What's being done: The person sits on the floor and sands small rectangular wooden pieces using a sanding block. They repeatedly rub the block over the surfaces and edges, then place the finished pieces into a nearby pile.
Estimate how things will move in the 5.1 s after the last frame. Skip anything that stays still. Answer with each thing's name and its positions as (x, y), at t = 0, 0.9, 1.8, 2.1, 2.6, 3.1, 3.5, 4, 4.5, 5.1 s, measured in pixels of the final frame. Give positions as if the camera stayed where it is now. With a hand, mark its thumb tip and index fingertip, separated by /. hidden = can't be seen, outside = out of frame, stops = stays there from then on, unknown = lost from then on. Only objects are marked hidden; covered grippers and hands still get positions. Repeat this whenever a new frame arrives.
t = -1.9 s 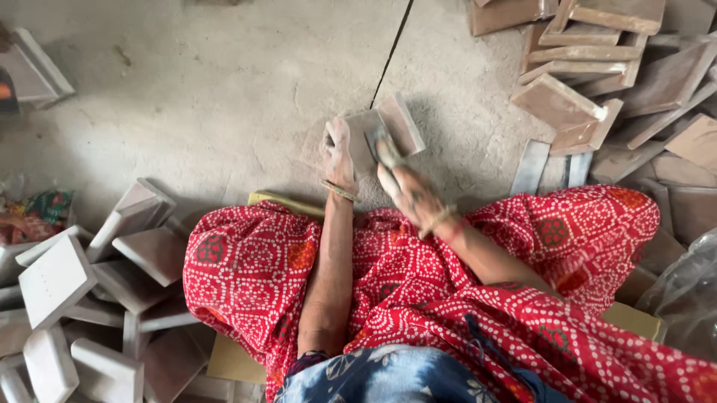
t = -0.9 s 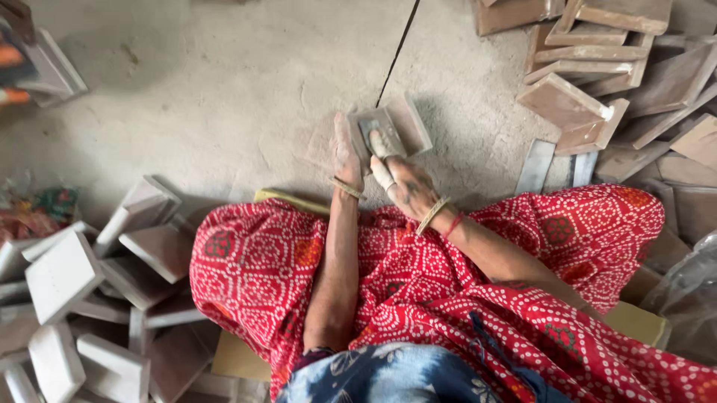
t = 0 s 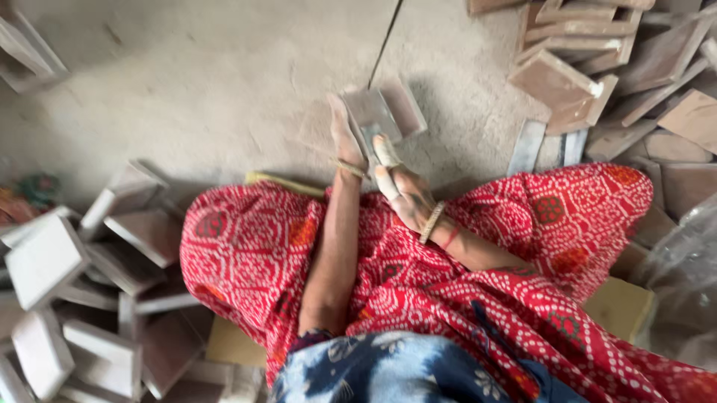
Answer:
T-shaped wooden piece: (381, 116) (371, 117) (356, 102) (349, 99) (359, 114) (355, 104) (344, 113) (353, 129) (351, 123) (362, 118)
blue-grey sanding block: (374, 141) (371, 115) (362, 88) (336, 126) (351, 93) (339, 103) (343, 80) (350, 82) (353, 100) (332, 118)
left hand: (330, 99)/(362, 91) (336, 126)/(335, 122) (352, 149)/(340, 142) (354, 146)/(346, 140) (363, 146)/(350, 137) (360, 146)/(356, 141) (358, 139)/(356, 120) (354, 120)/(347, 97) (317, 106)/(341, 89) (324, 105)/(344, 88)
right hand: (396, 169)/(391, 146) (380, 143)/(384, 126) (376, 128)/(374, 109) (360, 158)/(355, 142) (365, 136)/(363, 131) (351, 142)/(352, 136) (360, 117)/(358, 100) (374, 123)/(369, 106) (370, 138)/(353, 131) (354, 157)/(347, 134)

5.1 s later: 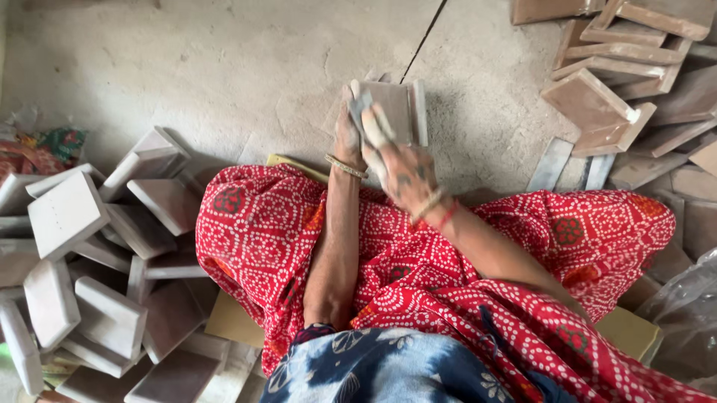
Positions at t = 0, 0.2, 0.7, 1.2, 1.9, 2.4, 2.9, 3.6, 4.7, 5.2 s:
T-shaped wooden piece: (390, 114) (387, 115) (389, 110) (389, 116) (396, 117) (395, 115) (374, 107) (382, 109) (397, 112) (401, 111)
blue-grey sanding block: (360, 110) (355, 115) (355, 106) (399, 110) (400, 124) (366, 146) (370, 124) (366, 143) (386, 143) (416, 132)
left hand: (355, 96)/(376, 82) (343, 98)/(367, 76) (339, 92)/(371, 84) (344, 94)/(377, 87) (367, 99)/(368, 89) (361, 115)/(367, 96) (322, 107)/(339, 99) (331, 107)/(354, 97) (340, 107)/(374, 81) (365, 101)/(382, 85)
right hand: (376, 152)/(373, 129) (374, 158)/(369, 131) (367, 143)/(370, 130) (394, 157)/(396, 130) (393, 157)/(396, 135) (385, 172)/(390, 159) (393, 151)/(387, 128) (392, 166)/(383, 142) (397, 172)/(397, 144) (415, 171)/(425, 134)

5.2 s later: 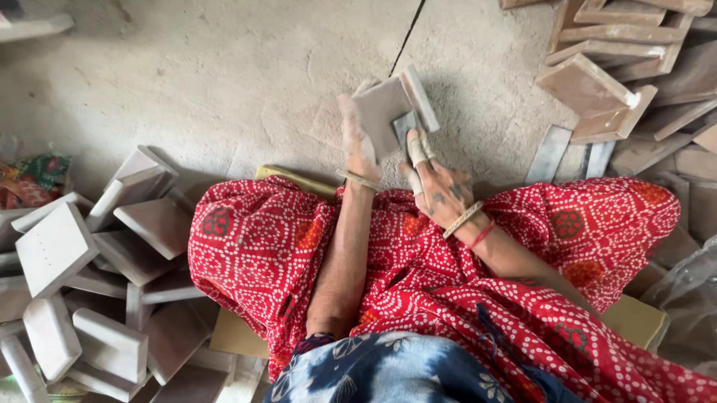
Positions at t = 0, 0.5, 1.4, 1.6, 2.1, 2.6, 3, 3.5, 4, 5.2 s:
T-shaped wooden piece: (390, 112) (378, 112) (388, 109) (386, 117) (383, 114) (388, 114) (383, 113) (362, 116) (363, 119) (363, 103)
blue-grey sanding block: (407, 132) (382, 75) (438, 146) (437, 131) (411, 85) (436, 129) (400, 57) (422, 129) (388, 80) (442, 154)
left hand: (350, 106)/(368, 85) (371, 98)/(367, 83) (369, 93)/(364, 82) (366, 96)/(361, 86) (377, 94)/(372, 96) (374, 97)/(364, 87) (374, 95)/(362, 84) (358, 100)/(333, 97) (364, 101)/(336, 105) (358, 90)/(316, 72)
right hand: (409, 171)/(416, 134) (398, 120)/(393, 104) (453, 152)/(453, 131) (454, 138)/(455, 120) (409, 102)/(424, 96) (432, 144)/(440, 133) (397, 76)/(412, 68) (423, 137)/(428, 134) (397, 96)/(405, 80) (441, 153)/(448, 154)

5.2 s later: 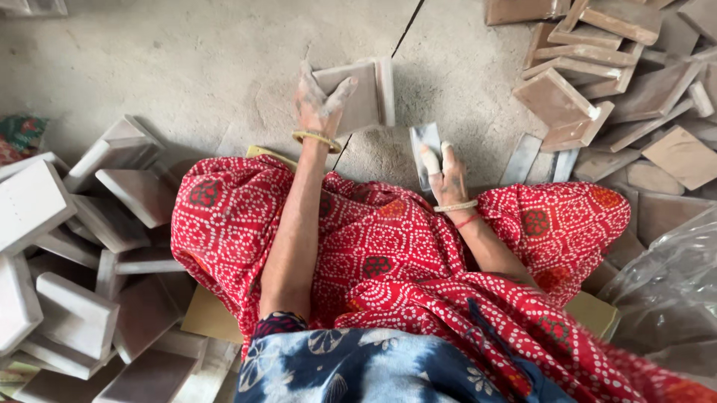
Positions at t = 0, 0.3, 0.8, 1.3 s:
T-shaped wooden piece: (356, 96) (365, 89) (380, 83) (372, 89)
blue-grey sanding block: (426, 152) (413, 117) (405, 62) (415, 126)
left hand: (353, 83)/(313, 62) (362, 71)/(335, 55) (379, 74)/(362, 56) (368, 75)/(345, 62)
right hand: (426, 151)/(431, 153) (404, 121)/(416, 125) (396, 69)/(409, 75) (407, 129)/(412, 122)

